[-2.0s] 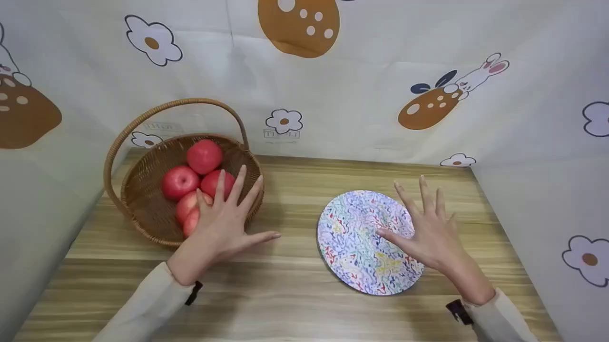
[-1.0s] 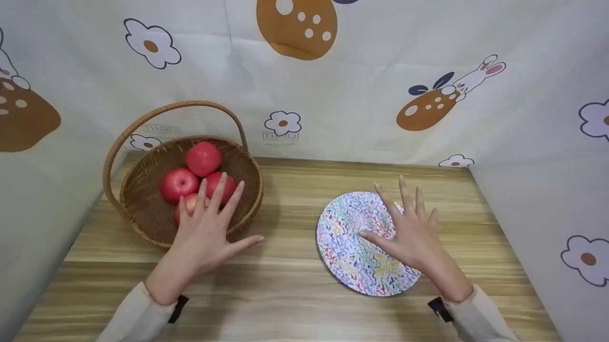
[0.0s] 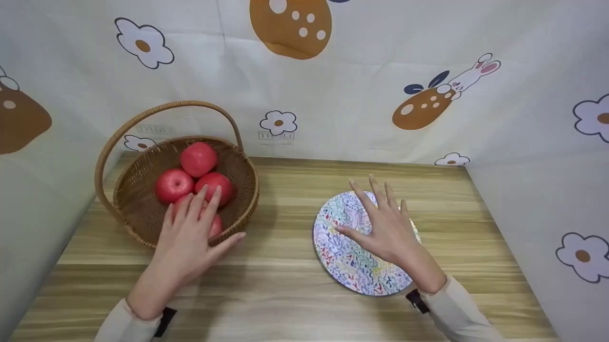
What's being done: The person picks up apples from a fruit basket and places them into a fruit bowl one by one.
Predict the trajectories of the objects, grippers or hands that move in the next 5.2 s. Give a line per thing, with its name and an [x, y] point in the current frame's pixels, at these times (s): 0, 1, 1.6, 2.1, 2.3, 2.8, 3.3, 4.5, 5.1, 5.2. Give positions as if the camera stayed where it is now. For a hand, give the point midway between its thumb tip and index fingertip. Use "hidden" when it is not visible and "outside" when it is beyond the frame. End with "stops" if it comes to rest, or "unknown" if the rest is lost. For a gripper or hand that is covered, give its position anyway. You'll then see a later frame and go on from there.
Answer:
left hand: [227, 214] [199, 221] [185, 223] [173, 225] [168, 227] [153, 234] [136, 238] [127, 226] stops
right hand: [340, 207] [312, 207] [295, 207] [284, 208] [280, 208] [266, 209] [258, 209] [235, 211] [223, 210] [221, 210]

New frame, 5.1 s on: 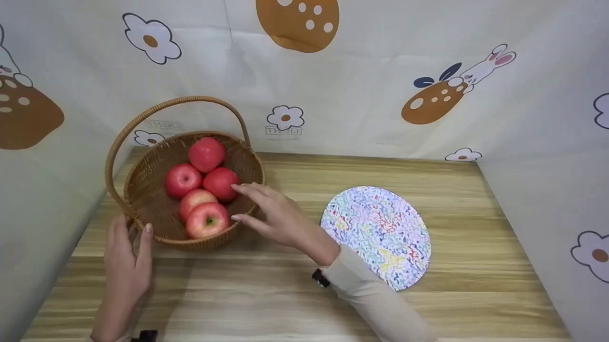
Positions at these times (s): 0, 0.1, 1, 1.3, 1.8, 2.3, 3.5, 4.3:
right hand: [230, 205] [228, 205] [206, 209] [202, 210] [197, 214] [197, 219] [199, 229] [196, 226]

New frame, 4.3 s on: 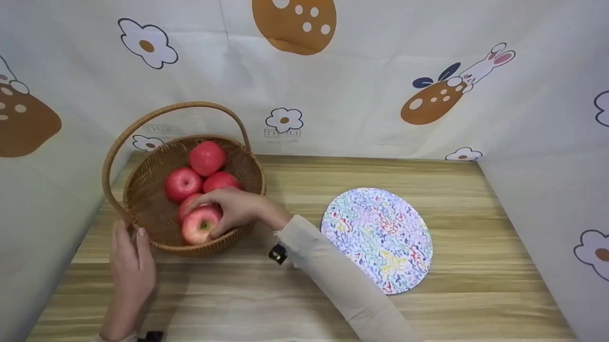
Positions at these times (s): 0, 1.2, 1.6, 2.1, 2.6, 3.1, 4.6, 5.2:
red-yellow apple: [202, 225] [200, 220] [199, 219] [199, 217] [201, 214] [203, 212] [217, 209] [224, 207]
right hand: [195, 231] [190, 226] [189, 223] [187, 219] [189, 215] [190, 212] [203, 209] [212, 207]

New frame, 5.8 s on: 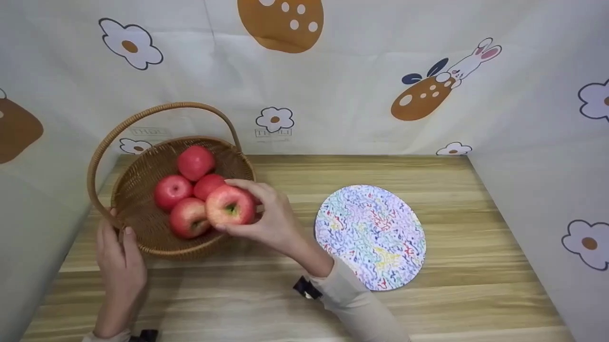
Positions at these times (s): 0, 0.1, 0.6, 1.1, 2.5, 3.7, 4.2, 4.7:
red-yellow apple: [230, 208] [233, 207] [240, 207] [247, 208] [272, 205] [294, 203] [303, 203] [312, 204]
right hand: [218, 207] [220, 206] [229, 206] [237, 206] [263, 203] [286, 202] [295, 201] [305, 202]

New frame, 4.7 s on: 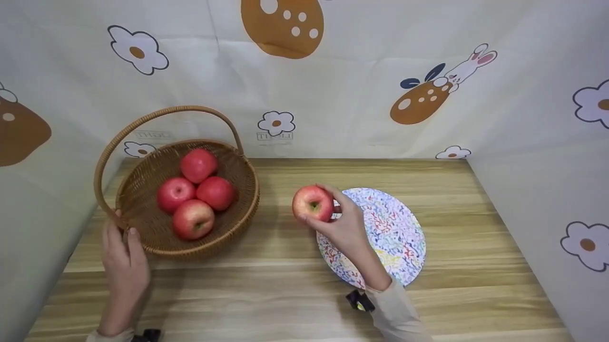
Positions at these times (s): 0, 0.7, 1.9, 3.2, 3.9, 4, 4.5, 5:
red-yellow apple: [313, 205] [322, 205] [336, 206] [346, 208] [344, 215] stops
right hand: [305, 204] [315, 204] [330, 204] [340, 206] [337, 210] stops

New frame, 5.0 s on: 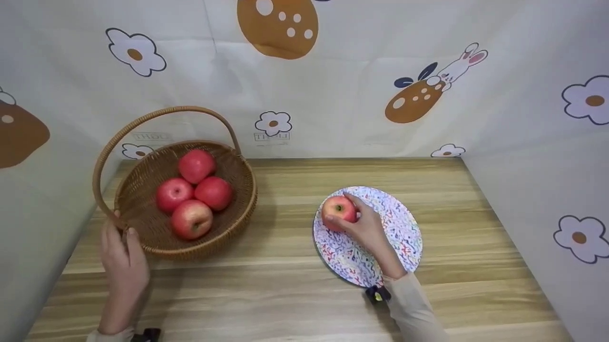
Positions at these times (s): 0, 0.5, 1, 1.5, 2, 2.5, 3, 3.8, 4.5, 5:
right hand: [334, 208] [336, 206] [334, 202] [333, 200] [328, 198] [317, 195] [303, 190] [282, 185] [263, 186] [250, 188]

